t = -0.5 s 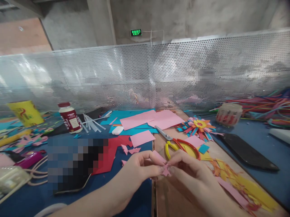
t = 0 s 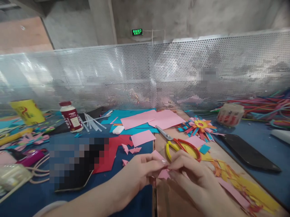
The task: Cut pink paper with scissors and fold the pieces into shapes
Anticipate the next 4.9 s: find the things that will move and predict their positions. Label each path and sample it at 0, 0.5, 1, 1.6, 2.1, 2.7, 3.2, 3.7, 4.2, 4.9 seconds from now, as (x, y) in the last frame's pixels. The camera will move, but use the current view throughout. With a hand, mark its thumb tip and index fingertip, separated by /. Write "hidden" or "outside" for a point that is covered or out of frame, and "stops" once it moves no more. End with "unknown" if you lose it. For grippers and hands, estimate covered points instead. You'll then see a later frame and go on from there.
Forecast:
small folded pink paper piece: (165, 173) (165, 174) (165, 171) (166, 171) (167, 169) (166, 169) (168, 164) hidden hidden hidden
left hand: (167, 162)/(169, 169) (169, 170)/(168, 172) (168, 171)/(167, 172) (169, 171)/(163, 166) (168, 169)/(169, 173) (163, 168)/(167, 174) (143, 134)/(148, 140) (131, 126)/(135, 131) (127, 127)/(129, 134) (136, 139)/(136, 142)
right hand: (172, 170)/(173, 180) (168, 171)/(167, 175) (169, 167)/(166, 171) (167, 166)/(167, 175) (169, 165)/(169, 174) (169, 164)/(168, 172) (173, 163)/(175, 172) (159, 170)/(155, 173) (130, 158)/(130, 156) (163, 173)/(153, 158)

